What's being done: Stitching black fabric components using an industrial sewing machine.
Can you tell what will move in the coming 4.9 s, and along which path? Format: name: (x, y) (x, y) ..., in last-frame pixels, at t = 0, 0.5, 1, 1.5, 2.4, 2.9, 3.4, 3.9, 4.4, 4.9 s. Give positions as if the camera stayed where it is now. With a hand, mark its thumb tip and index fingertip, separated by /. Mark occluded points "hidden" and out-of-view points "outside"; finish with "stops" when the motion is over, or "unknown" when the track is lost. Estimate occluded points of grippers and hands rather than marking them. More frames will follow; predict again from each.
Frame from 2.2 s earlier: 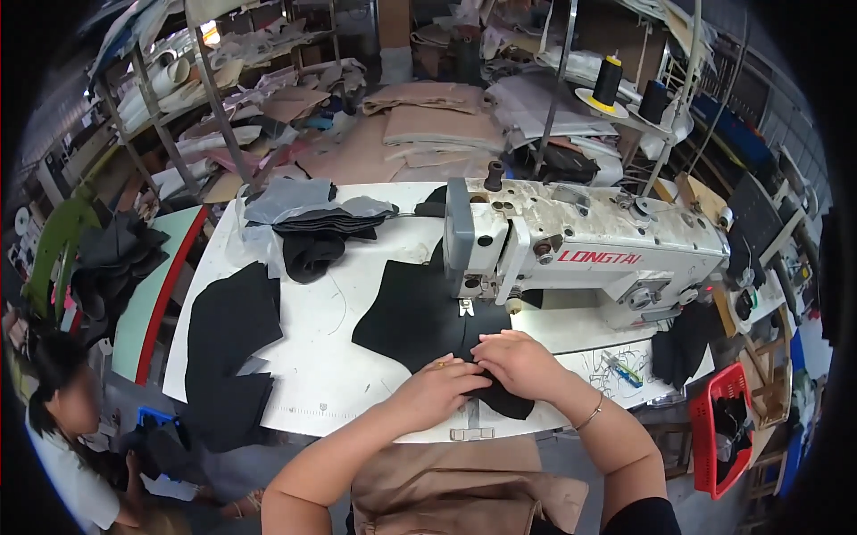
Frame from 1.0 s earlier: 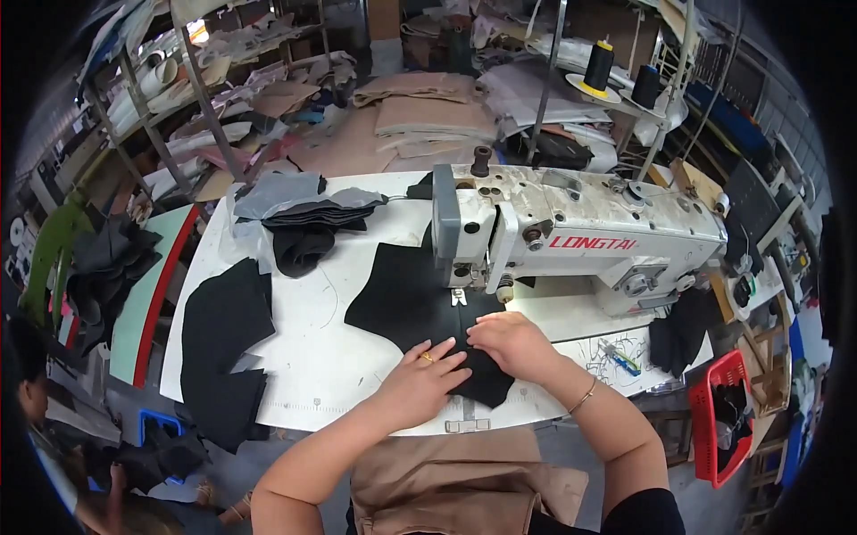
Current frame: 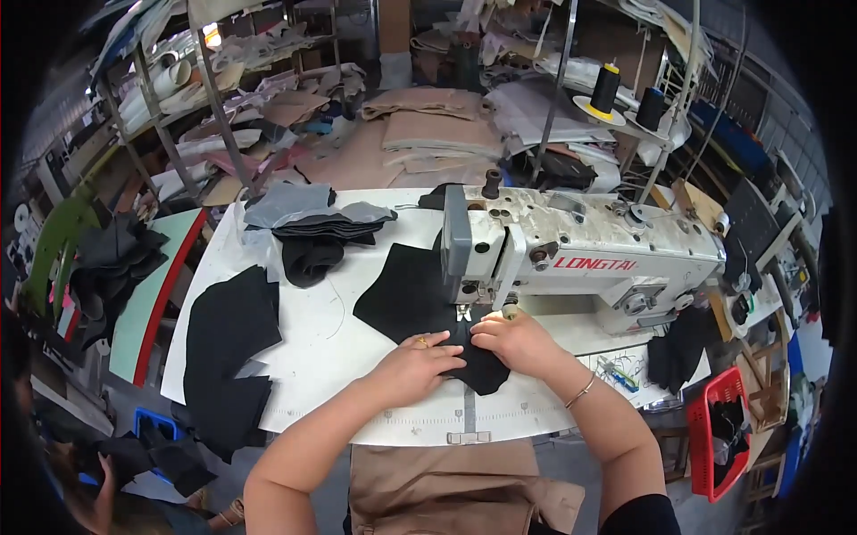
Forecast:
black fabric panel with seam: (426, 305) (426, 302) (427, 297) (425, 288) (426, 284) (426, 282) (427, 283) (428, 286) (444, 302) (447, 330)
left hand: (441, 379)/(460, 363) (440, 383)/(463, 363) (441, 372)/(460, 353) (441, 361)/(458, 341) (437, 365)/(461, 338) unknown
right hand: (492, 349)/(479, 343) (489, 345)/(478, 338) (497, 343)/(481, 335) (495, 331)/(481, 324) (493, 323)/(480, 315) (494, 323)/(480, 315) (496, 324)/(479, 313) (510, 325)/(495, 312) (506, 335)/(500, 328) (487, 344)/(480, 333)

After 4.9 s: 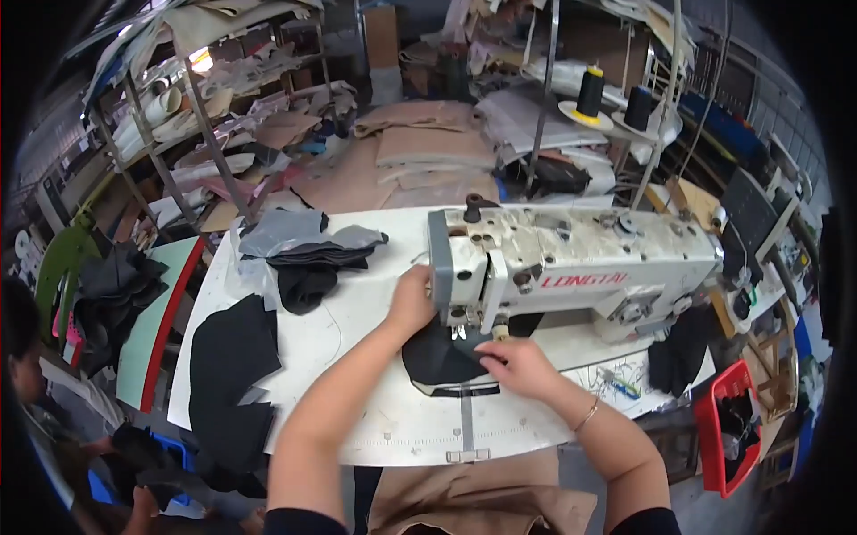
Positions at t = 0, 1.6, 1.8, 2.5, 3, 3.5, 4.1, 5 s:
black fabric panel with seam: (445, 350) (433, 328) (434, 328) (434, 329) (431, 328) (432, 330) (432, 331) (425, 315)
left hand: (449, 289)/(446, 278) (441, 375)/(452, 367) (444, 377)/(455, 369) (445, 377)/(458, 369) (445, 373)/(458, 365) (447, 373)/(455, 366) (445, 382)/(456, 377) (443, 369)/(453, 359)
right hand: (485, 362)/(477, 352) (484, 375)/(474, 372) (483, 376)/(474, 373) (485, 376)/(476, 372) (482, 373)/(473, 367) (488, 374)/(480, 369) (487, 383)/(478, 381) (485, 372)/(475, 364)

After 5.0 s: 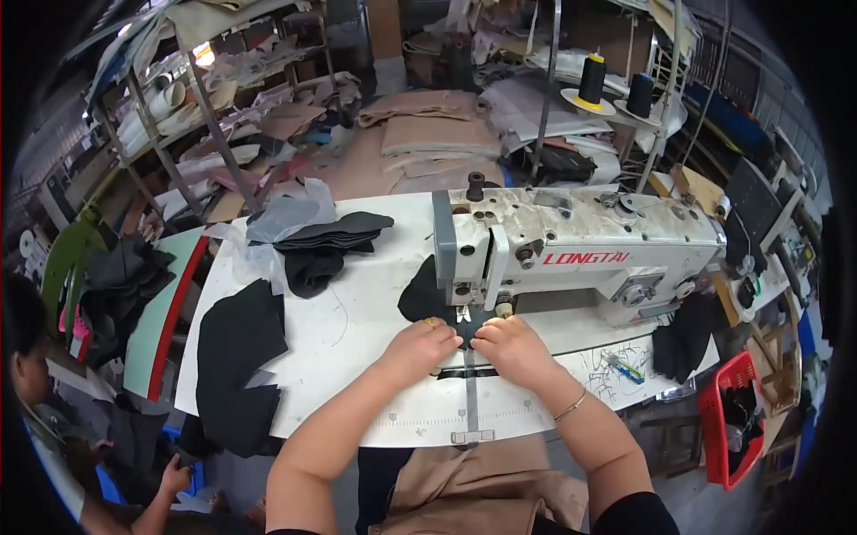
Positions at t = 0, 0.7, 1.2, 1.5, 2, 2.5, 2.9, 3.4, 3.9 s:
black fabric panel with seam: (428, 297) (424, 277) (421, 269) (428, 266) (416, 274) (410, 277) (417, 286) stops
left hand: (447, 351)/(457, 341) (439, 333)/(447, 323) (443, 320)/(445, 315) (444, 318)/(450, 312) (439, 319)/(443, 315) (435, 315)/(440, 312) (423, 473)/(423, 471) (374, 449)/(384, 430) (353, 442)/(352, 441)
right hand: (488, 354)/(479, 346) (491, 342)/(475, 324) (608, 332)/(617, 316) (625, 337)/(640, 321) (620, 334)/(636, 317) (620, 330)/(635, 315) (621, 400)/(629, 390) (639, 396)/(644, 393) (680, 323)/(681, 324)

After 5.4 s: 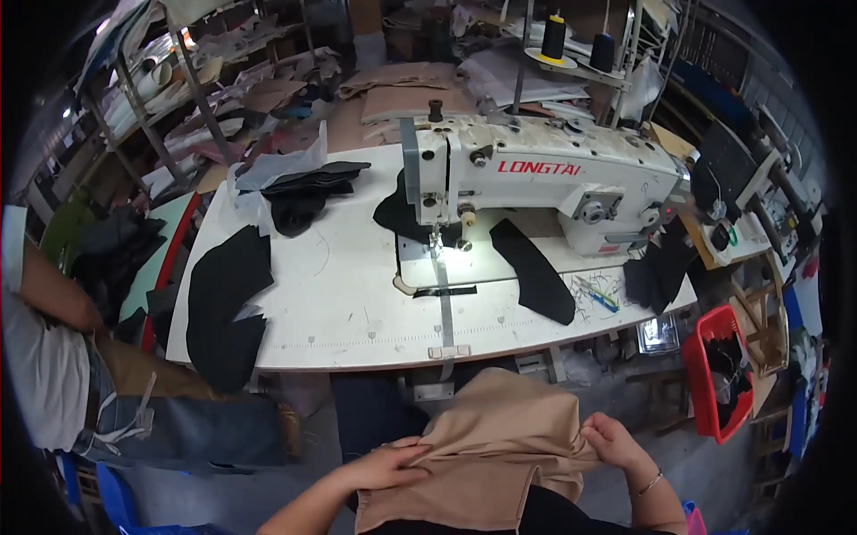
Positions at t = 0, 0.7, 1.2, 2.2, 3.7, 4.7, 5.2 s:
large notched black fabric piece: (224, 290) (224, 290) (224, 290) (244, 287) (416, 332) stops
narrow curved black fabric piece: (534, 274) (534, 274) (534, 274) (548, 293) (562, 322) (497, 312) (490, 317)
left hand: (423, 469)/(432, 443) (317, 462)/(318, 462) (324, 445)/(315, 442) (245, 253)/(239, 230) (382, 268)/(375, 259) (433, 269)/(425, 262) (428, 265)/(422, 261)
right hand: (580, 436)/(583, 433) (529, 418)/(523, 413) (550, 395)/(560, 384) (554, 262)/(551, 264) (530, 260)/(516, 253) (469, 259)/(465, 258) (454, 259)/(471, 258)

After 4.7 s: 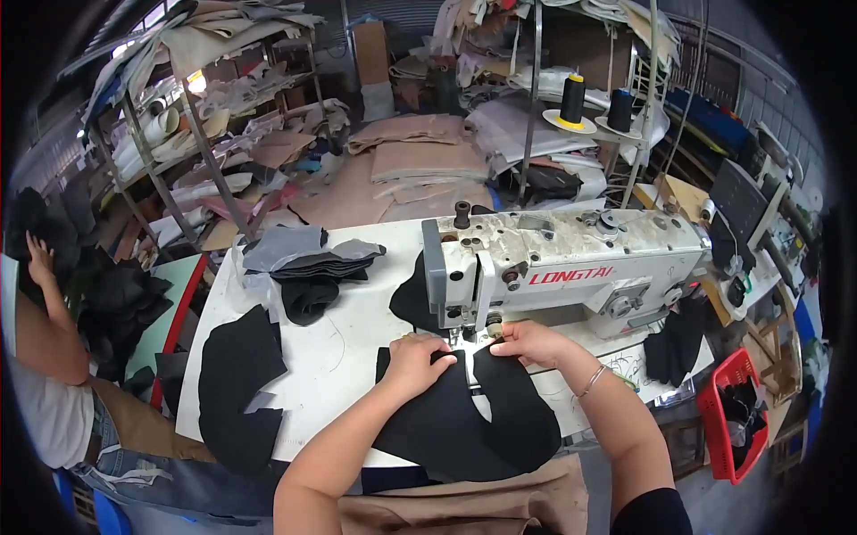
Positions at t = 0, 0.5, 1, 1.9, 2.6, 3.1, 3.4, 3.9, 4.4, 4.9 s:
large notched black fabric piece: (435, 421) (432, 421) (425, 412) (436, 440) (416, 419) (420, 406) (420, 407) (421, 409) (422, 404) (425, 403)
narrow curved black fabric piece: (518, 404) (511, 409) (506, 399) (502, 408) (484, 399) (484, 395) stops
left hand: (453, 361)/(445, 353) (448, 356)/(441, 351) (441, 348)/(434, 341) (472, 376)/(465, 373) (431, 358)/(434, 349) (438, 352)/(431, 346) (438, 351)/(431, 345) (437, 349)/(430, 343) stops
right hand: (491, 350)/(486, 347) (475, 350)/(492, 346) (466, 341)/(491, 325) (488, 360)/(487, 356) (474, 346)/(493, 339) (481, 341)/(493, 336) (481, 340)/(493, 335) (471, 347)/(494, 316) (598, 335)/(607, 332) (611, 347)/(621, 343)

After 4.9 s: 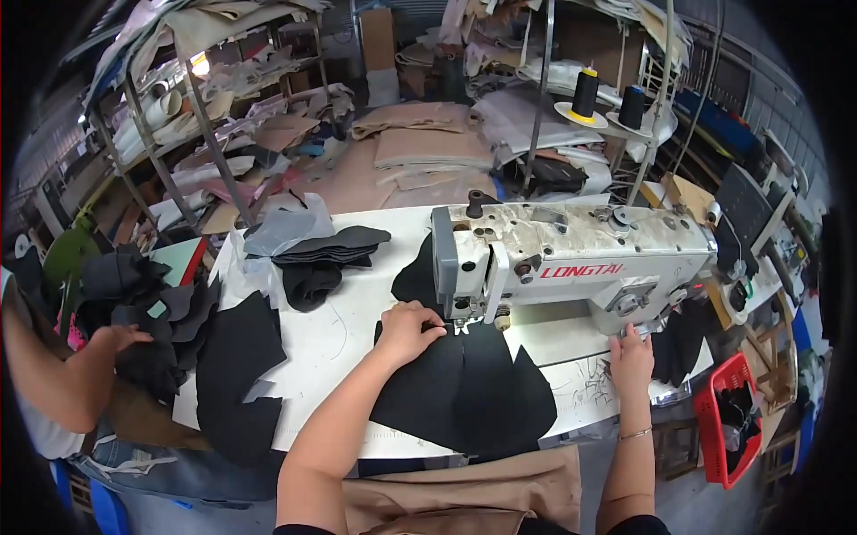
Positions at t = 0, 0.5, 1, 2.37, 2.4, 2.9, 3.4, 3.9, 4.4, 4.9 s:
large notched black fabric piece: (424, 393) (428, 377) (426, 383) (419, 349) (416, 348) (425, 359) (419, 364) (418, 372) (418, 369) (439, 383)
narrow curved black fabric piece: (487, 381) (486, 368) (486, 363) (494, 344) (496, 343) (496, 360) (489, 354) (487, 360) (487, 356) (491, 336)
left hand: (440, 332)/(434, 326) (445, 393)/(440, 380) (495, 457)/(499, 449) (439, 371)/(428, 369) (433, 367)/(423, 367) (445, 373)/(436, 370) (464, 382)/(452, 379) (471, 438)/(483, 403) (478, 412)/(487, 389) (430, 353)/(428, 336)
right hand: (612, 343)/(622, 340) (496, 434)/(476, 410) (507, 444)/(477, 423) (511, 397)/(499, 378) (520, 385)/(511, 371) (507, 416)/(492, 390) (503, 406)/(492, 390) (495, 433)/(480, 406) (491, 420)/(483, 399) (507, 406)/(501, 384)

